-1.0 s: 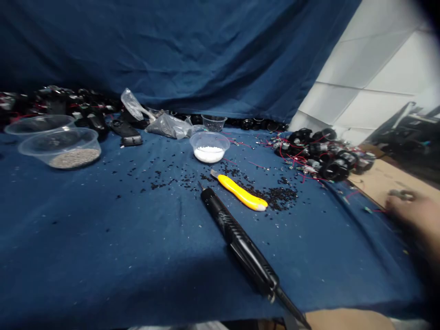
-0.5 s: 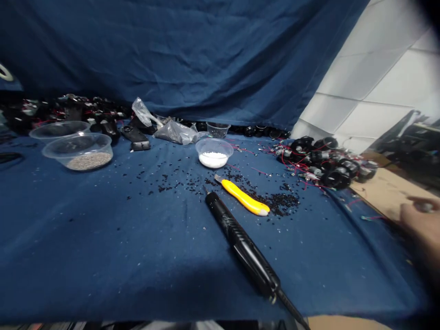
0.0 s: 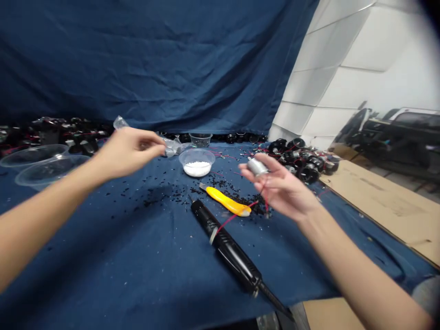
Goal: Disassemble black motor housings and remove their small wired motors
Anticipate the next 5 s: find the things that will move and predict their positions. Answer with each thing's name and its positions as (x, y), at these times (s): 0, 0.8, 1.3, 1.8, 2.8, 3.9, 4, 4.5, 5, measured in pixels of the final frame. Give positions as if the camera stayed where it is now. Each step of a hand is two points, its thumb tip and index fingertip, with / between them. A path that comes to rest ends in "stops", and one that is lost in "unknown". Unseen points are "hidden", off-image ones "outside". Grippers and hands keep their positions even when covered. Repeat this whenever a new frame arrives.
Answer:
small silver motor with red and black wires: (257, 168) (234, 163) (272, 138) (204, 262) (180, 248) (187, 252) (186, 250) stops
right hand: (264, 185)/(260, 157) (236, 174)/(229, 166) (273, 141)/(257, 139) (200, 259)/(194, 251) (177, 253)/(180, 251) (179, 259)/(186, 260) (179, 260)/(186, 260) stops

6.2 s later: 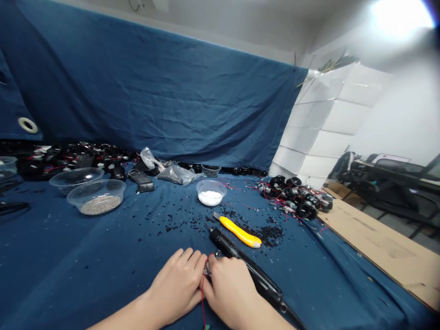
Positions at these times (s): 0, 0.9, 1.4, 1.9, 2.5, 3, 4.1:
small silver motor with red and black wires: (208, 270) (206, 272) (210, 268) (212, 265) (210, 281) (221, 273) (203, 267)
left hand: (201, 283)/(204, 265) (200, 278)/(201, 272) (203, 275)/(203, 268) (212, 271)/(203, 264) (215, 291)/(210, 306) (212, 285)/(204, 299) (192, 271)/(195, 273)
right hand: (205, 273)/(208, 274) (208, 272)/(208, 272) (205, 270)/(210, 271) (207, 268)/(214, 269) (224, 270)/(236, 297) (211, 272)/(216, 284) (204, 272)/(204, 276)

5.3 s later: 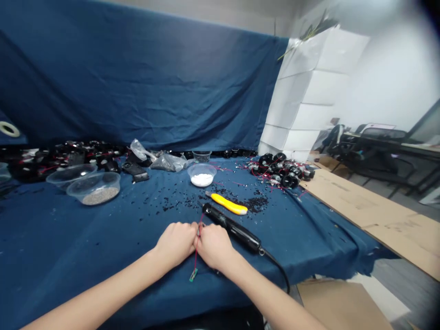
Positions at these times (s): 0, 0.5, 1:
small silver motor with red and black wires: (199, 233) (205, 240) (205, 242)
left hand: (193, 237)/(193, 236) (205, 176)/(202, 176) (206, 177)/(203, 176)
right hand: (196, 233)/(199, 236) (199, 241)/(204, 246) (198, 242)/(200, 242)

